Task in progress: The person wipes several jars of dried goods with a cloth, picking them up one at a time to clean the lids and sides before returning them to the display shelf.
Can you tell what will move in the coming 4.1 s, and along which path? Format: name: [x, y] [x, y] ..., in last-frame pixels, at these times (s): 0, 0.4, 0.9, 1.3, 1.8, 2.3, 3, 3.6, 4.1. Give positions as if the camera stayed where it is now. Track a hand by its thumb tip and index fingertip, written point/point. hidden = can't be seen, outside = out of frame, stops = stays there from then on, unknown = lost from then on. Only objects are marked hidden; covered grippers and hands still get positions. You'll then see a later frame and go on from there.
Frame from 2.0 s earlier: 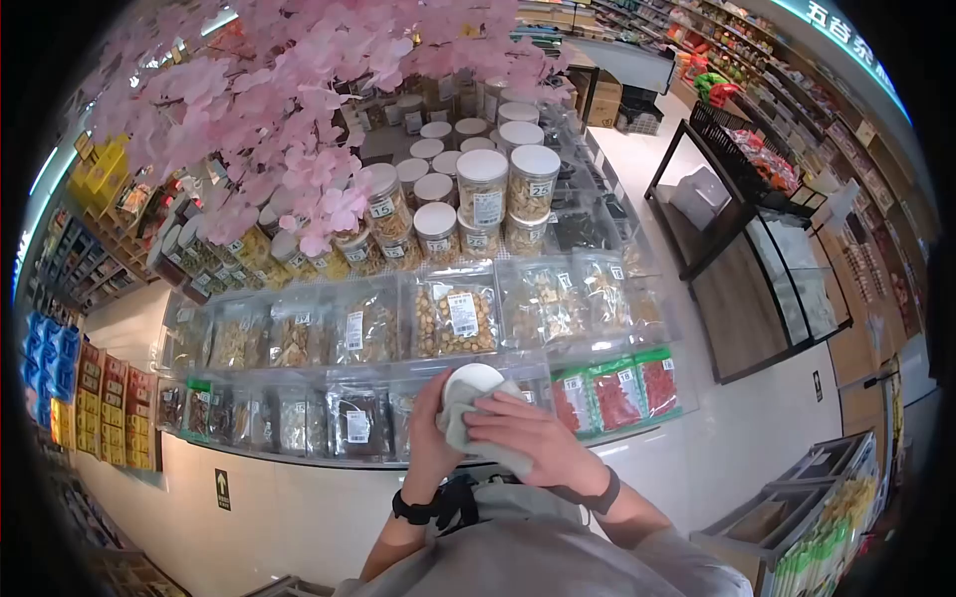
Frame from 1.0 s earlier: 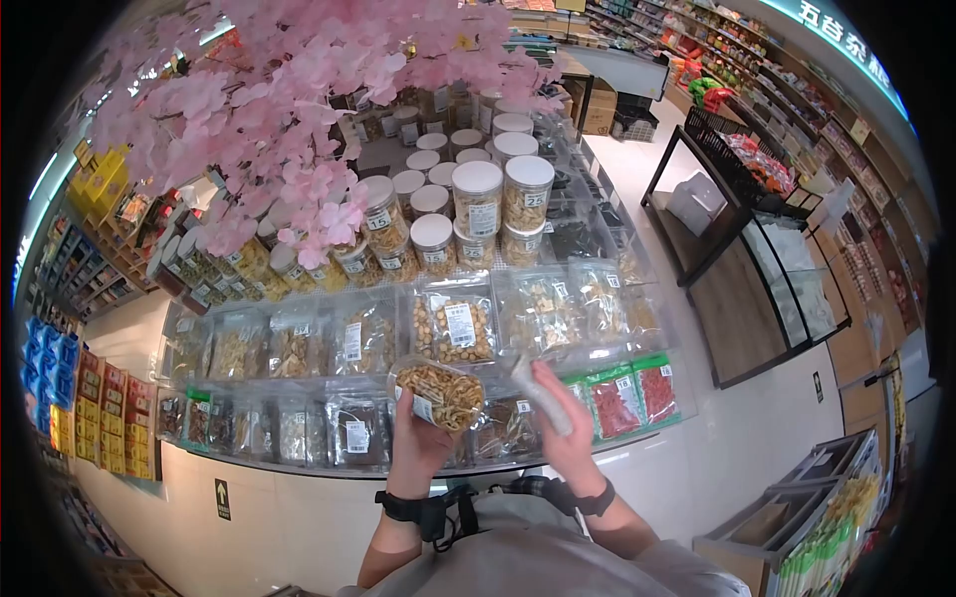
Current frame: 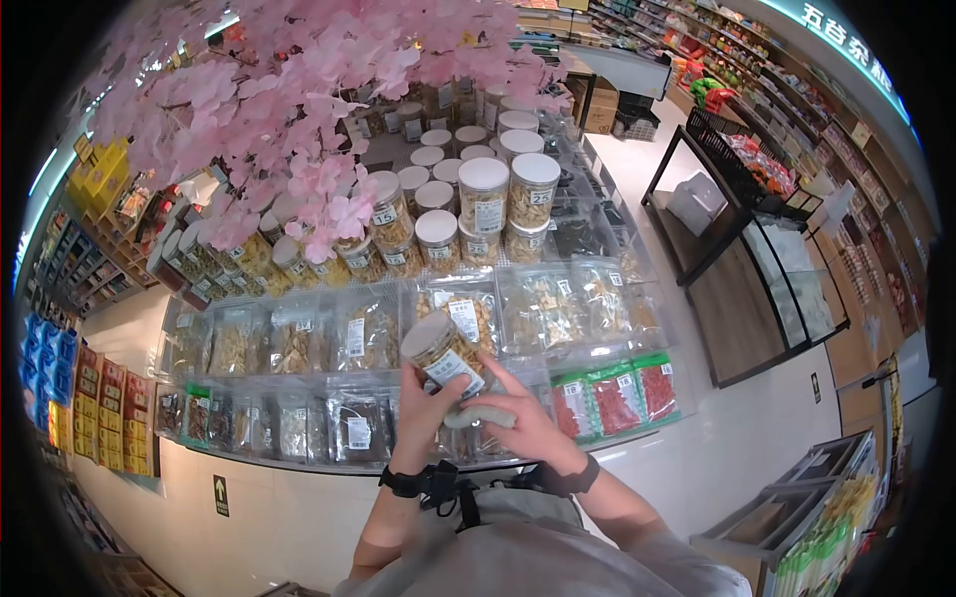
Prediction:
grey-green cleaning cloth: [481, 416] [469, 334] [451, 268] [449, 259] [446, 259] [414, 258] [387, 261] [397, 393] [496, 412]
white-lidded jar of dried strips: [447, 358] [436, 288] [431, 216] [429, 205] stops
white-lidded jar of dried strips: [387, 207] [387, 207] [387, 207] [387, 207] [387, 207] [385, 211] [392, 217] [386, 320] [444, 405]
left hand: [462, 377]/[434, 349] [454, 309]/[414, 262] [437, 245]/[405, 220] [430, 242]/[408, 219] [418, 252]/[409, 225] [381, 247]/[371, 235] [366, 246]/[371, 243] [398, 353]/[364, 316] [451, 428]/[412, 380]
right hand: [490, 421]/[468, 404] [478, 340]/[458, 320] [453, 276]/[438, 258] [447, 263]/[435, 249] [445, 261]/[438, 248] [416, 263]/[408, 250] [384, 269]/[377, 254] [404, 397]/[384, 378] [501, 421]/[495, 389]

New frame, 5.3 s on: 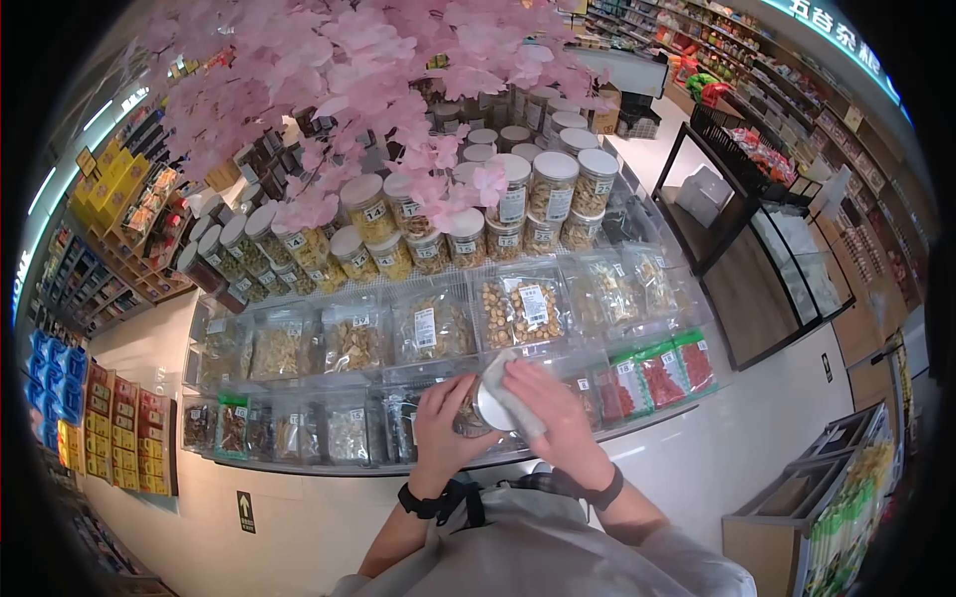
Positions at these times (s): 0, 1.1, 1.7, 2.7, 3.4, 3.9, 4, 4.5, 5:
grey-green cleaning cloth: [511, 394] [516, 404] [520, 395] [526, 374] [517, 403] [509, 404] [503, 404] [512, 391] [510, 424]
white-lidded jar of dried strips: [484, 406] [479, 407] [488, 403] [492, 406] [475, 395] [472, 396] [472, 396] [490, 399] [466, 398]
left hand: [496, 430]/[470, 377] [464, 412]/[468, 389] [457, 396]/[484, 379] [455, 396]/[481, 386] [450, 389]/[469, 371] [444, 388]/[465, 373] [449, 390]/[470, 378] [456, 401]/[480, 379] [422, 390]/[461, 377]
right hand: [528, 412]/[512, 376] [525, 426]/[504, 403] [533, 411]/[519, 385] [533, 393]/[520, 360] [539, 423]/[520, 403] [523, 427]/[506, 410] [515, 435]/[496, 419] [523, 415]/[505, 394] [531, 437]/[511, 420]

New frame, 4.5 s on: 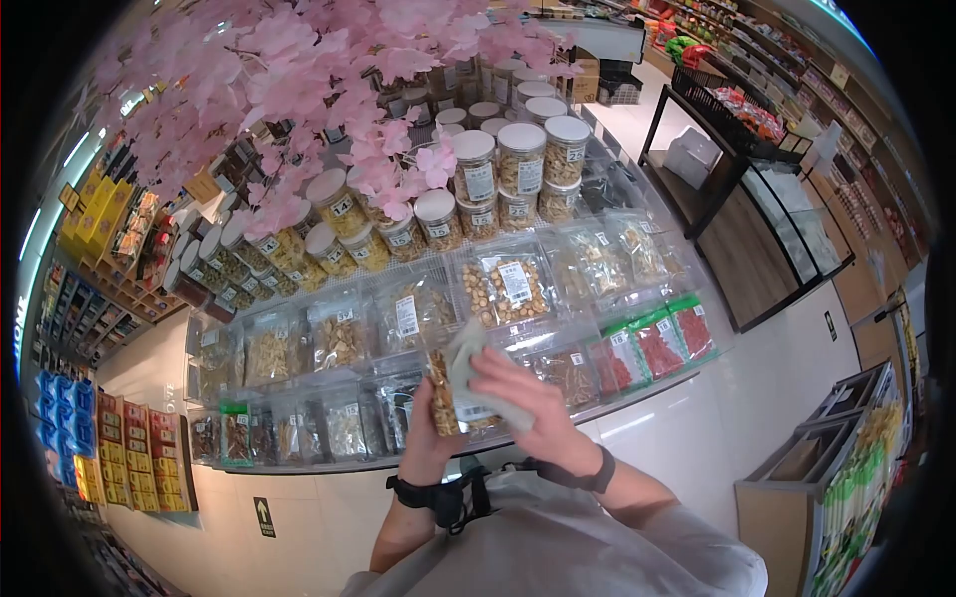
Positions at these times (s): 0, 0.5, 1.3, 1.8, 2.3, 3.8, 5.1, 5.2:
grey-green cleaning cloth: [481, 378] [483, 412] [493, 405] [516, 388] [513, 389] [504, 390] [540, 379] [529, 377]
white-lidded jar of dried strips: [460, 388] [440, 387] [461, 406] [487, 418] [486, 416] [484, 409] [492, 396] [492, 391]
left hand: [428, 392]/[453, 366] [397, 382]/[437, 365] [440, 416]/[442, 382] [468, 430]/[466, 382] [468, 429]/[460, 382] [469, 412]/[469, 379] [458, 405]/[471, 375] [454, 393]/[457, 366]
right hand: [496, 402]/[473, 382] [507, 424]/[482, 409] [506, 420]/[486, 401] [521, 402]/[505, 374] [521, 405]/[505, 376] [519, 406]/[502, 381] [528, 391]/[520, 365] [528, 387]/[521, 358]

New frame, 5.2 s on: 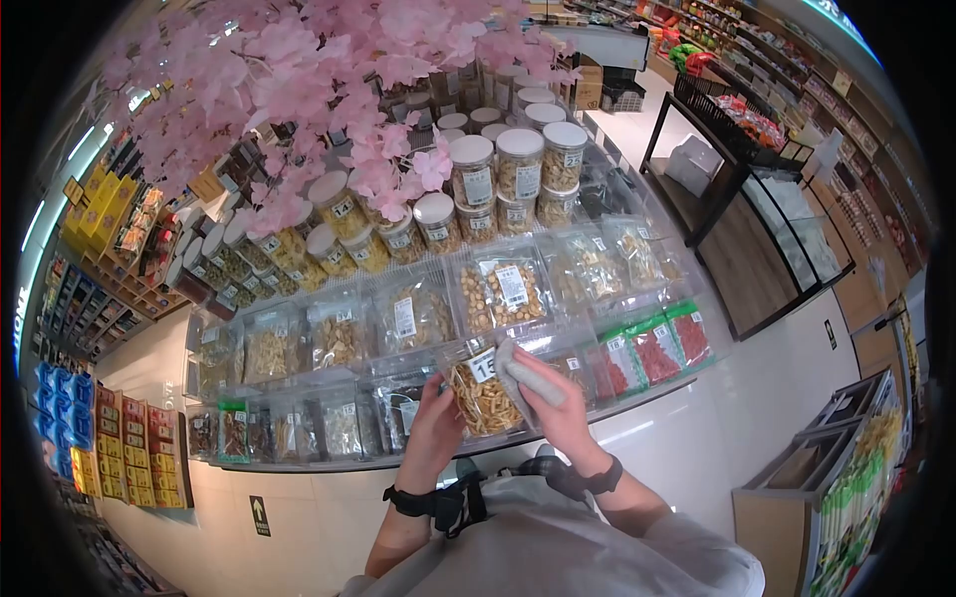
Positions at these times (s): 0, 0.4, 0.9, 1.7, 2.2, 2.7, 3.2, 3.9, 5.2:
grey-green cleaning cloth: [521, 378] [493, 399] [501, 378] [494, 403] [492, 400] [508, 404] [501, 379] [482, 283] [449, 236]
white-lidded jar of dried strips: [485, 391] [474, 408] [477, 409] [452, 389] [451, 390] [447, 382] [460, 371] [440, 278] [428, 185]
left hand: [447, 392]/[452, 366] [448, 398]/[456, 379] [440, 401]/[458, 380] [411, 377]/[450, 361] [415, 383]/[446, 367] [400, 368]/[439, 356] [449, 398]/[449, 364] [456, 306]/[430, 264] [415, 223]/[415, 211]
right hand: [520, 388]/[514, 359] [501, 413]/[484, 389] [503, 397]/[489, 363] [497, 426]/[486, 397] [502, 420]/[483, 389] [515, 413]/[500, 385] [502, 386]/[491, 355] [487, 286]/[471, 263] [445, 232]/[451, 202]

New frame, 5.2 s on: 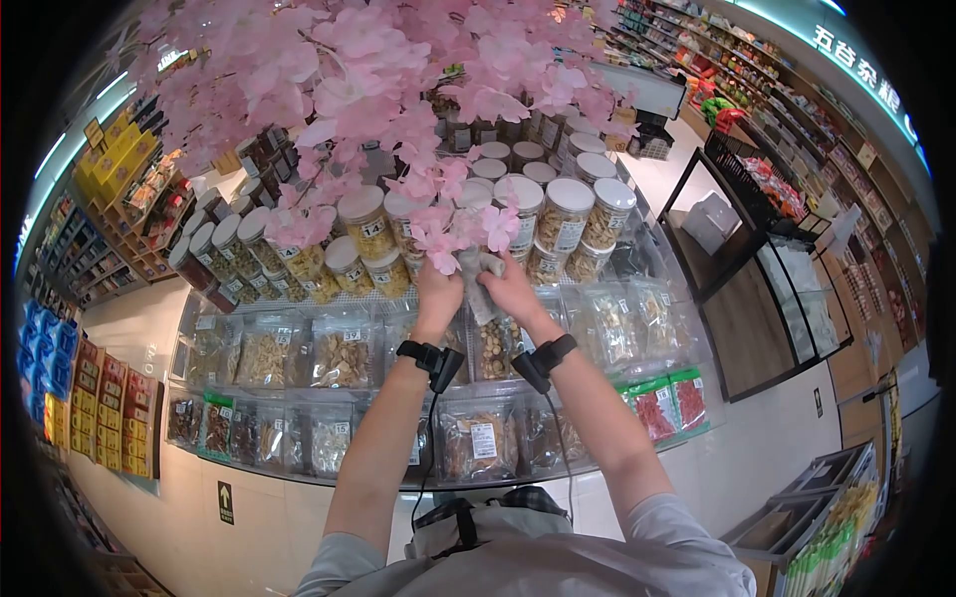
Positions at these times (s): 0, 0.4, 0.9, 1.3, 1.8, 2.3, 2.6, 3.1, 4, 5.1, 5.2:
grey-green cleaning cloth: [481, 279] [480, 280] [426, 279] [427, 277] [420, 352] [448, 411] [437, 403] [375, 448] [365, 474] [391, 460] [363, 462]
white-lidded jar of dried strips: [411, 224] [411, 224] [409, 219] [414, 220] [396, 287] [363, 367] [395, 425] [374, 449] [366, 444] [378, 472] [376, 471]
left hand: [450, 260]/[450, 246] [446, 265]/[444, 249] [396, 249]/[386, 228] [397, 249]/[392, 232] [412, 316]/[386, 291] [377, 387]/[352, 354] [405, 453]/[383, 400] [393, 475]/[368, 421] [377, 480]/[358, 422] [345, 452]/[374, 437] [348, 442]/[376, 434]
right hand: [479, 275]/[488, 242] [481, 276]/[486, 246] [422, 275]/[433, 256] [423, 275]/[435, 233] [420, 365]/[427, 306] [454, 425]/[456, 407] [431, 418]/[437, 391] [391, 480]/[369, 445] [384, 504]/[360, 479] [395, 483]/[383, 454] [378, 492]/[360, 465]

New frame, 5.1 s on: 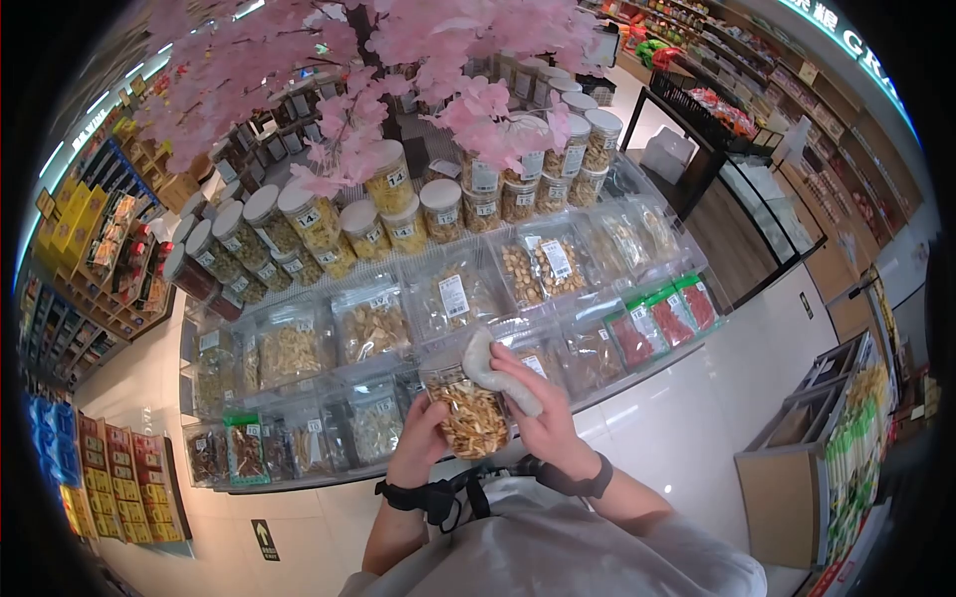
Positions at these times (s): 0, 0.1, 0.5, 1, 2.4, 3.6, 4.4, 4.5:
grey-green cleaning cloth: [496, 373] [471, 383] [482, 374] [519, 385] [489, 404] [483, 412] [483, 392] [485, 406]
white-lidded jar of dried strips: [468, 409] [464, 409] [467, 408] [466, 390] [457, 390] [461, 381] [460, 388] [453, 384]
left hand: [428, 397]/[450, 376] [428, 386]/[451, 372] [429, 388]/[456, 374] [430, 387]/[445, 366] [443, 386]/[439, 359] [434, 383]/[450, 359] [444, 386]/[450, 360] [430, 379]/[438, 354]
right hand: [505, 399]/[487, 368] [493, 411]/[470, 385] [502, 404]/[479, 375] [521, 403]/[511, 374] [515, 429]/[486, 405] [511, 436]/[483, 418] [505, 424]/[480, 403] [509, 433]/[485, 414]

